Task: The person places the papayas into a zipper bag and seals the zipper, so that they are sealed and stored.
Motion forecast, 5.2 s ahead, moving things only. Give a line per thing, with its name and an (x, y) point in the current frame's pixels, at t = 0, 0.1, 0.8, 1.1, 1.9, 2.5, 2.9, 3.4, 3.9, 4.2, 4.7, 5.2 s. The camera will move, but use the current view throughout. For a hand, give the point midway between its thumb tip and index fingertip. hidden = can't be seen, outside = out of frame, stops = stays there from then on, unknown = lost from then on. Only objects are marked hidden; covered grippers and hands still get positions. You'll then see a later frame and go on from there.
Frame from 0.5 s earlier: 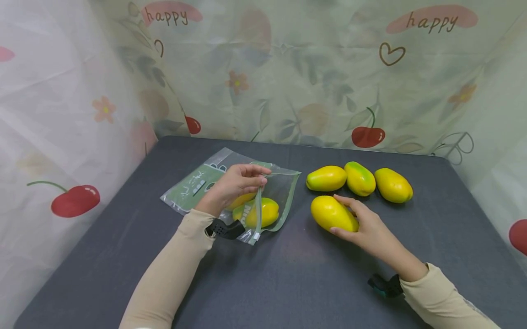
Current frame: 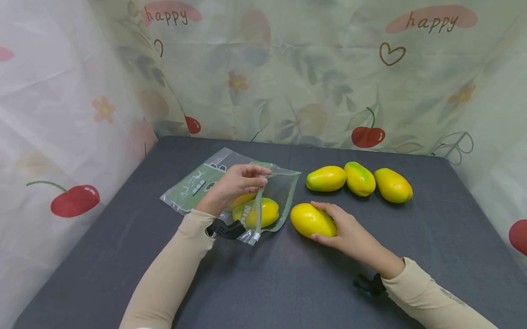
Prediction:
yellow papaya: (313, 221) (310, 222) (291, 216) (286, 216) (273, 218) (266, 218) (263, 217) (258, 216) stops
right hand: (310, 217) (306, 218) (290, 212) (285, 212) (282, 213) (281, 212) (278, 213) (275, 218) (276, 224) (276, 225) (277, 222) (294, 207)

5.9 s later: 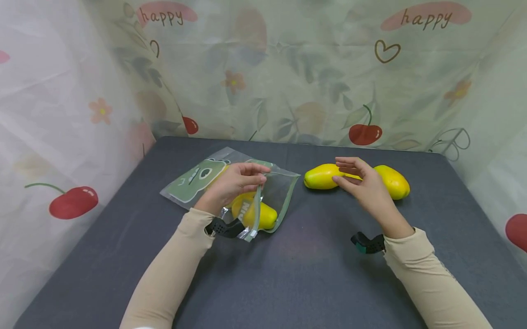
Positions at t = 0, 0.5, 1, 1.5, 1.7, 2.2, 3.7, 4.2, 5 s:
yellow papaya: (393, 182) (393, 182) (393, 182) (393, 182) (393, 182) (389, 182) (386, 166) (367, 164) (326, 187)
right hand: (331, 168) (363, 153) (385, 154) (391, 166) (389, 170) (385, 174) (387, 160) (367, 161) (325, 187)

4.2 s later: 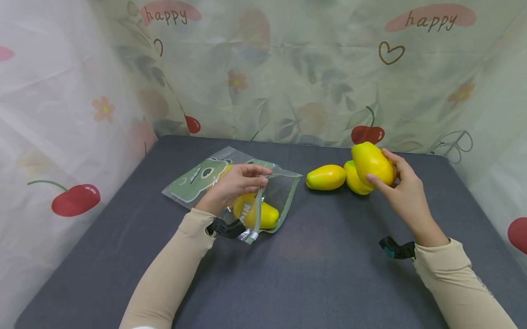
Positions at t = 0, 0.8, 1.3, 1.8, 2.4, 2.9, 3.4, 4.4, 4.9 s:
yellow papaya: (373, 165) (331, 188) (311, 204) (299, 213) (291, 207) (283, 200) (275, 197) (267, 196) (266, 195)
right hand: (370, 162) (327, 188) (307, 203) (297, 208) (292, 203) (289, 198) (287, 197) (281, 199) (280, 200)

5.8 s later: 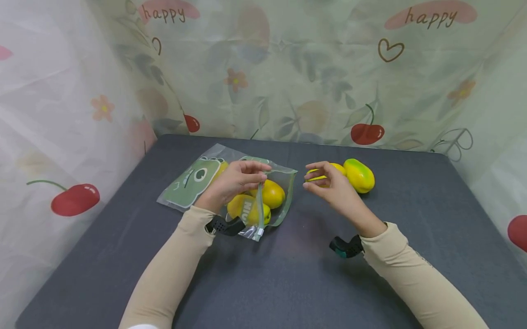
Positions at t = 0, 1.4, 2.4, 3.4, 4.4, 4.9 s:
yellow papaya with green patch: (359, 175) (359, 175) (357, 176) (362, 171) (341, 169) (329, 182)
right hand: (303, 176) (360, 154) (355, 168) (361, 163) (340, 164) (328, 178)

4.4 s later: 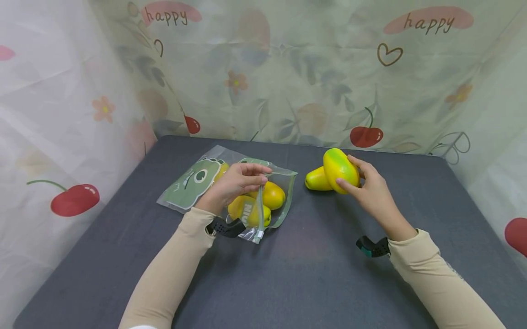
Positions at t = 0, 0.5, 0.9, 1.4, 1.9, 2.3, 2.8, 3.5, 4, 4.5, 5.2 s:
yellow papaya with green patch: (341, 171) (329, 183) (319, 200) (305, 216) (295, 213) (288, 209) (281, 205) (267, 208) (260, 208) (256, 209) (252, 210)
right hand: (340, 166) (328, 180) (317, 197) (302, 211) (292, 208) (285, 204) (280, 201) (275, 205) (272, 207) (268, 210) (267, 215)

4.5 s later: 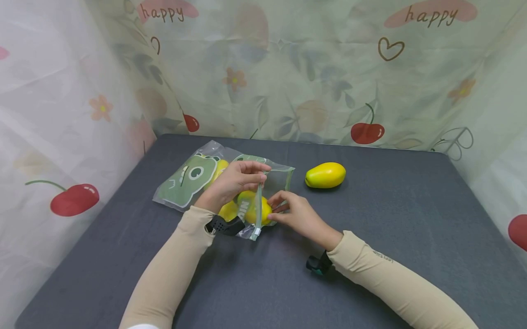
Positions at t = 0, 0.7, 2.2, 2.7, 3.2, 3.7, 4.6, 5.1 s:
right hand: (267, 209) (266, 214) (298, 180) (318, 160) (323, 165) (328, 171) (325, 173) (326, 177)

